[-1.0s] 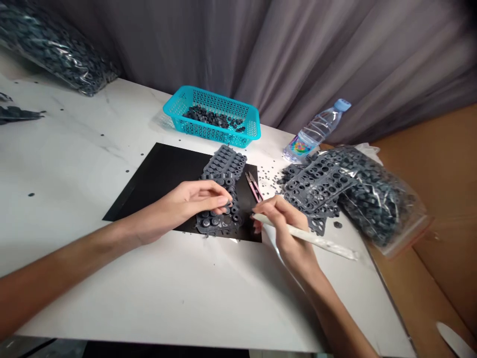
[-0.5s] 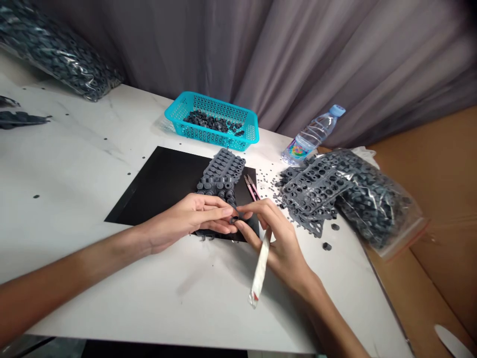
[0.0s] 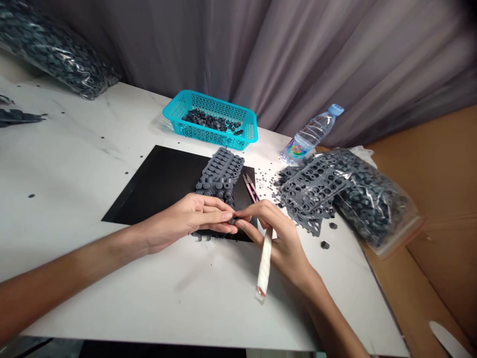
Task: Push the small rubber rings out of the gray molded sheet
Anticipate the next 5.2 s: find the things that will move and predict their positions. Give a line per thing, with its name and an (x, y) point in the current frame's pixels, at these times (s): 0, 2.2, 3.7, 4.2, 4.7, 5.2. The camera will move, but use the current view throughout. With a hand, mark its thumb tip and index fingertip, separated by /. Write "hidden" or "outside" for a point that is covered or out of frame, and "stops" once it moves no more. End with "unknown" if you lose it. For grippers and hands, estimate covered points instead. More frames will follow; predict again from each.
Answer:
long white stick tool: (265, 261) (396, 203) (264, 268) (263, 273) (258, 286) (269, 275)
left hand: (234, 214)/(237, 217) (223, 226)/(229, 220) (218, 229)/(216, 223) stops
right hand: (242, 226)/(238, 219) (366, 202)/(355, 206) (233, 240)/(227, 240) (232, 234)/(223, 227) (232, 243)/(219, 229) (234, 240)/(230, 240)

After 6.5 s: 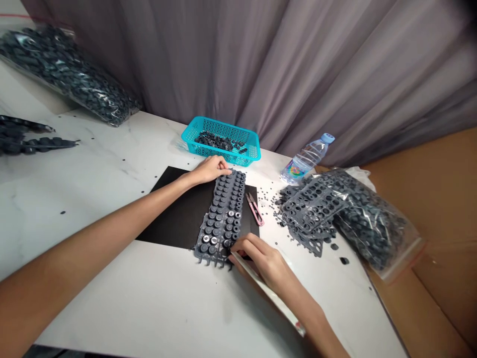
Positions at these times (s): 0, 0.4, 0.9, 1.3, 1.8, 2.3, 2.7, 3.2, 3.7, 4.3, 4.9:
long white stick tool: (268, 291) (268, 290) (267, 279) (265, 277) (262, 278) (256, 291) (274, 267) (263, 280) (257, 288) (265, 282) (257, 287)
left hand: (232, 172)/(226, 169) (229, 165)/(225, 165) (227, 191)/(225, 189) (222, 236)/(224, 230) stops
right hand: (236, 253)/(234, 255) (236, 250)/(235, 251) (235, 246)/(234, 244) (236, 244)/(234, 244) (233, 242)/(232, 236) (236, 248)/(228, 233) (254, 229)/(250, 217) (234, 249)/(232, 244) (234, 243)/(230, 234) (236, 245)/(234, 241) (233, 243)/(230, 236)

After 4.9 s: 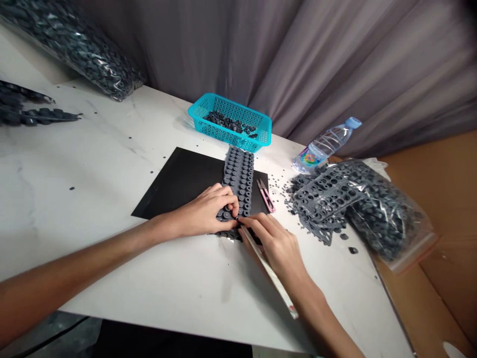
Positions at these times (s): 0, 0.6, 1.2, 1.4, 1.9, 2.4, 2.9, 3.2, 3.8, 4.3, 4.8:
long white stick tool: (269, 270) (262, 277) (283, 262) (281, 263) (276, 262) (271, 274) (313, 246) (279, 266) (279, 265) (269, 275) (292, 258)
right hand: (245, 227)/(241, 221) (245, 227)/(243, 220) (251, 227)/(247, 223) (251, 227)/(247, 225) (247, 228)/(244, 225) (246, 229)/(241, 220) (281, 210)/(277, 203) (250, 232)/(243, 229) (249, 230)/(243, 229) (246, 230)/(241, 220) (277, 211)/(278, 200)

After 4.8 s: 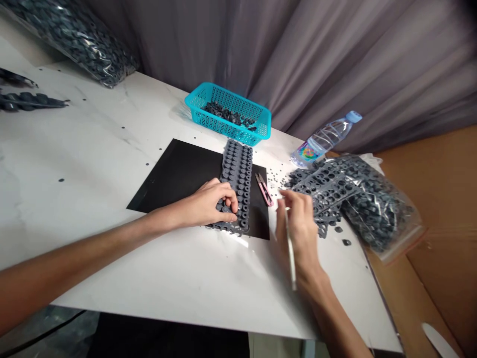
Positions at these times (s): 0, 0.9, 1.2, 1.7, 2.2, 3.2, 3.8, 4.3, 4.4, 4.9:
gray molded rubber sheet with rings: (235, 184) (236, 183) (236, 184) (236, 184) (236, 184) (233, 195) stops
long white stick tool: (290, 250) (275, 256) (268, 267) (292, 254) (311, 229) (283, 266) (277, 277) (284, 265) (283, 266) (279, 269)
right hand: (277, 204)/(277, 193) (247, 221)/(244, 218) (244, 222)/(241, 214) (275, 204)/(274, 195) (295, 202)/(300, 191) (247, 232)/(244, 229) (245, 231)/(239, 221) (250, 233)/(246, 228) (248, 233)/(244, 228) (246, 229)/(242, 222)

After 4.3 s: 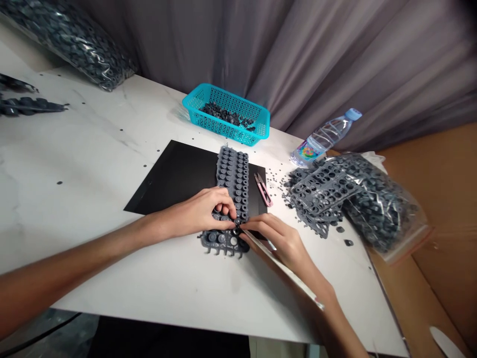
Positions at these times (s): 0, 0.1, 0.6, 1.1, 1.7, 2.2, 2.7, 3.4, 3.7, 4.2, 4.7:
long white stick tool: (282, 267) (281, 269) (277, 271) (276, 272) (290, 262) (285, 265) (276, 274) (294, 265) (284, 268) (284, 269) (278, 272)
right hand: (248, 234)/(244, 230) (245, 235)/(242, 230) (244, 231)/(240, 223) (243, 231)/(239, 222) (257, 224)/(252, 213) (246, 234)/(244, 230) (245, 231)/(240, 221) (264, 217)/(261, 206) (248, 235)/(245, 229) (248, 234)/(245, 229) (246, 231)/(241, 224)

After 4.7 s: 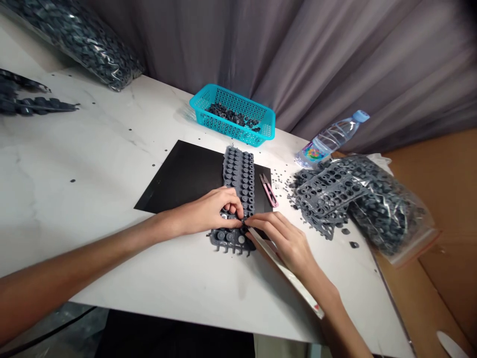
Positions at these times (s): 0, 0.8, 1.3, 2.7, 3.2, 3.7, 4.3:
long white stick tool: (285, 271) (286, 276) (294, 265) (281, 280) (302, 267) (292, 269) (282, 276)
right hand: (253, 231)/(248, 223) (254, 234)/(246, 211) (260, 235)/(256, 232) (253, 234)/(245, 220) (266, 223)/(260, 211) (255, 234)/(250, 230) (254, 235)/(246, 221)

